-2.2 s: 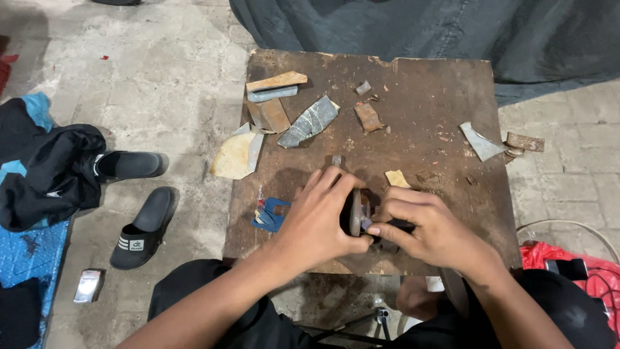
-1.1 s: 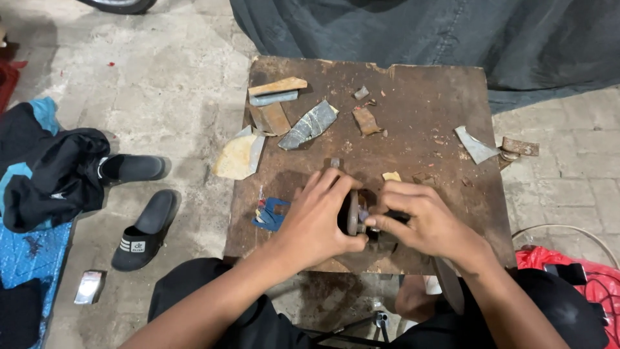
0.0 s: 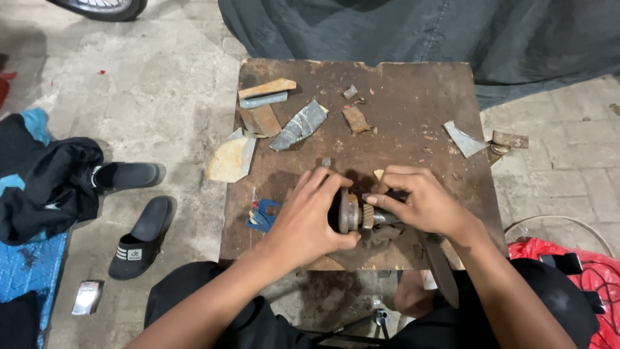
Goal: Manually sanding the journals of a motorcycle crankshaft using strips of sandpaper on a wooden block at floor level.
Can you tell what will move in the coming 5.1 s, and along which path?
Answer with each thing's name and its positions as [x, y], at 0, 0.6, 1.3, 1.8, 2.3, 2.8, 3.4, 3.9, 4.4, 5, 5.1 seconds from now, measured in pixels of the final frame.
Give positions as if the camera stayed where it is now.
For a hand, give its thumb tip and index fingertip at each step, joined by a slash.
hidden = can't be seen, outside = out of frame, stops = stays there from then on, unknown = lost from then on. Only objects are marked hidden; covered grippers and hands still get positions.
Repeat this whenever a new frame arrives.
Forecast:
thin grey blade-like strip: [368, 195] [362, 213] [361, 214] [360, 216] [363, 214] [366, 212] [384, 218] [385, 216] [375, 223] [394, 220] [389, 222]
left hand: [352, 233]/[348, 186] [352, 238]/[350, 192] [351, 240]/[350, 192] [352, 240]/[349, 191] [351, 241]/[350, 191] [356, 233]/[350, 189] [351, 267]/[353, 188] [340, 262]/[356, 188] stops
right hand: [372, 200]/[381, 202] [367, 215]/[377, 218] [364, 205]/[376, 211] [367, 215]/[380, 223] [358, 199]/[367, 207] [374, 218]/[376, 214] [386, 225]/[387, 220] [390, 220]/[391, 222] [384, 226]/[383, 225] [398, 225]/[400, 225] [399, 227]/[400, 227]

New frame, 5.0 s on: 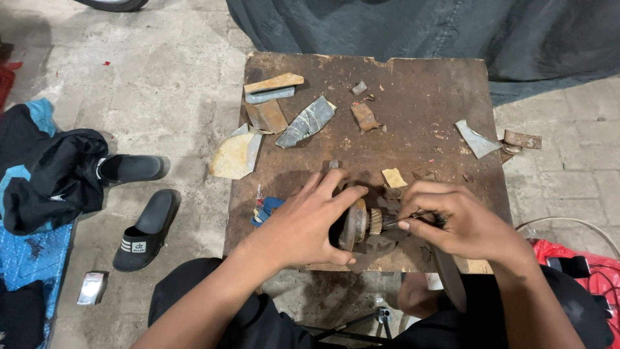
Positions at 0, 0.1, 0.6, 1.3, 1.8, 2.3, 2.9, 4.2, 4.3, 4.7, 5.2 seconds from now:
metal motorcycle crankshaft: [354, 222] [354, 221] [354, 220] [353, 217] [361, 204] [359, 203] [359, 202] [358, 207] stops
thin grey blade-like strip: [400, 221] [395, 223] [392, 226] [413, 202] hidden hidden hidden hidden hidden hidden hidden
left hand: [344, 262]/[360, 189] [344, 261]/[360, 188] [345, 263]/[360, 187] [349, 253]/[363, 181] [364, 230]/[366, 172] [364, 226]/[363, 172] [364, 221]/[365, 168] [369, 215]/[361, 160] [370, 210]/[357, 158] [374, 203]/[358, 140] [376, 211]/[363, 152]
right hand: [405, 227]/[406, 227] [406, 228]/[407, 229] [396, 238]/[396, 237] [420, 210]/[420, 206] [419, 195]/[420, 196] [410, 196]/[420, 198] [413, 196]/[416, 195] [413, 191]/[414, 186] stops

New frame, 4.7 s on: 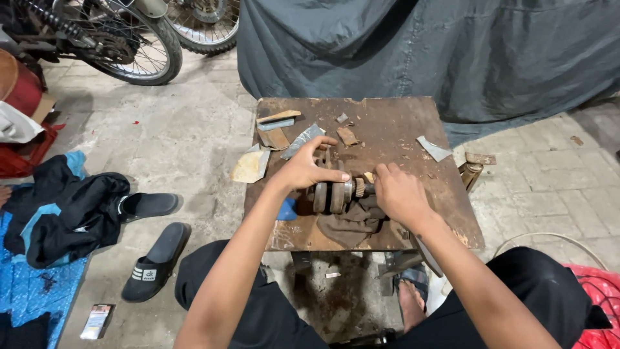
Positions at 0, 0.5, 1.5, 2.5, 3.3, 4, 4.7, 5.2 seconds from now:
left hand: [348, 177]/[336, 141] [349, 178]/[339, 143] [347, 177]/[340, 147] [351, 163]/[345, 151] [342, 173]/[338, 126] [343, 192]/[340, 157] stops
right hand: [379, 180]/[382, 179] [379, 179]/[381, 176] [377, 175]/[382, 178] [356, 157]/[349, 147] [364, 159]/[356, 148] [361, 169]/[354, 162] [367, 170]/[359, 165] [367, 171]/[359, 166]

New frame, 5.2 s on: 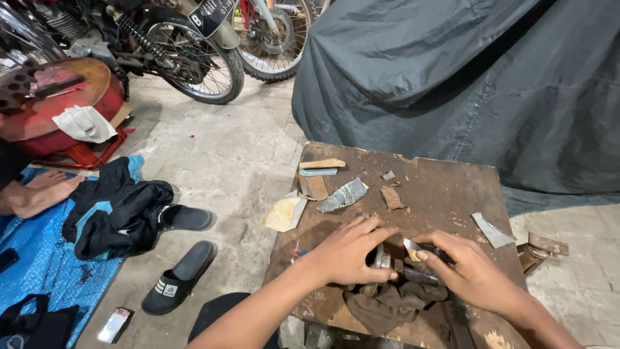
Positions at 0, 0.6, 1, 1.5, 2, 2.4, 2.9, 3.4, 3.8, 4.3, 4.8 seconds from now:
thin grey blade-like strip: [414, 245] [406, 251] [410, 244] [417, 246] [430, 257] [431, 263] hidden hidden hidden hidden hidden
left hand: [392, 276]/[393, 228] [391, 276]/[392, 228] [392, 277]/[390, 228] [396, 277]/[394, 229] [388, 271]/[390, 230] [382, 272]/[383, 231] [367, 273]/[368, 229] [371, 273]/[368, 226] [376, 272]/[373, 221] [374, 278]/[374, 234] [378, 280]/[387, 240]
right hand: [423, 256]/[414, 246] [414, 260]/[405, 254] [420, 255]/[411, 244] [426, 256]/[416, 247] [436, 268]/[433, 263] [434, 271]/[440, 274] [446, 287]/[473, 300] [439, 303]/[459, 314] [421, 297]/[441, 305] [420, 320]/[418, 324] [398, 265]/[405, 263]

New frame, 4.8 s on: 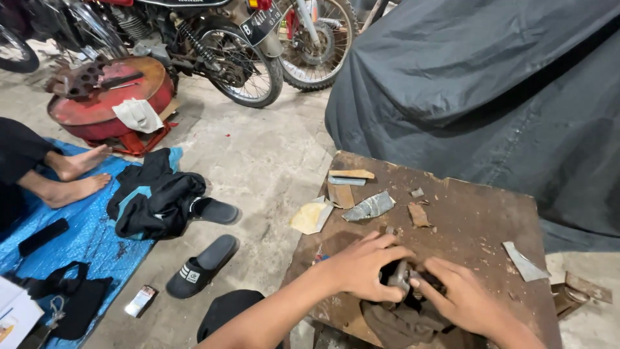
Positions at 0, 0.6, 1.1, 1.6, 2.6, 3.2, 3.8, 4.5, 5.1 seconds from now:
thin grey blade-like strip: hidden hidden [426, 270] [437, 277] [420, 279] [435, 278] [426, 281] [435, 277] [413, 285]
left hand: [396, 296]/[410, 256] [407, 296]/[411, 249] [405, 298]/[410, 250] [408, 290]/[411, 263] [405, 284]/[407, 263] [406, 291]/[410, 264] [413, 293]/[414, 259] [412, 295]/[416, 260] [403, 292]/[411, 255]
right hand: [418, 283]/[427, 283] [425, 282]/[433, 284] [435, 282]/[436, 274] [447, 287]/[436, 278] [435, 289]/[429, 278] [444, 284]/[443, 282] [434, 291]/[432, 284] [444, 282]/[442, 282] [417, 296]/[422, 287]

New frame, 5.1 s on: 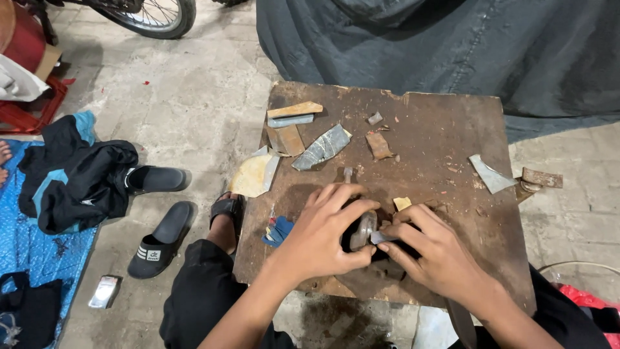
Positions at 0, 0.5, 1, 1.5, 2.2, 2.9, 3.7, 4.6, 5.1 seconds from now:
metal motorcycle crankshaft: [362, 232] [361, 230] [364, 227] [362, 230] [360, 235] [374, 222] stops
thin grey blade-like strip: [380, 237] [372, 226] [376, 209] hidden hidden hidden [388, 230] [385, 224] [392, 227]
left hand: [370, 251]/[374, 206] [365, 249]/[371, 200] [366, 251]/[371, 199] [377, 271]/[358, 187] [362, 274]/[346, 196] [363, 262]/[364, 192] [379, 239]/[379, 191] stops
right hand: [385, 248]/[389, 237] [381, 231]/[382, 225] [382, 216]/[385, 210] [384, 259]/[388, 219] [388, 260]/[405, 244] [390, 240]/[404, 215] [396, 240]/[398, 231] [394, 235]/[394, 228] [402, 237]/[405, 231]

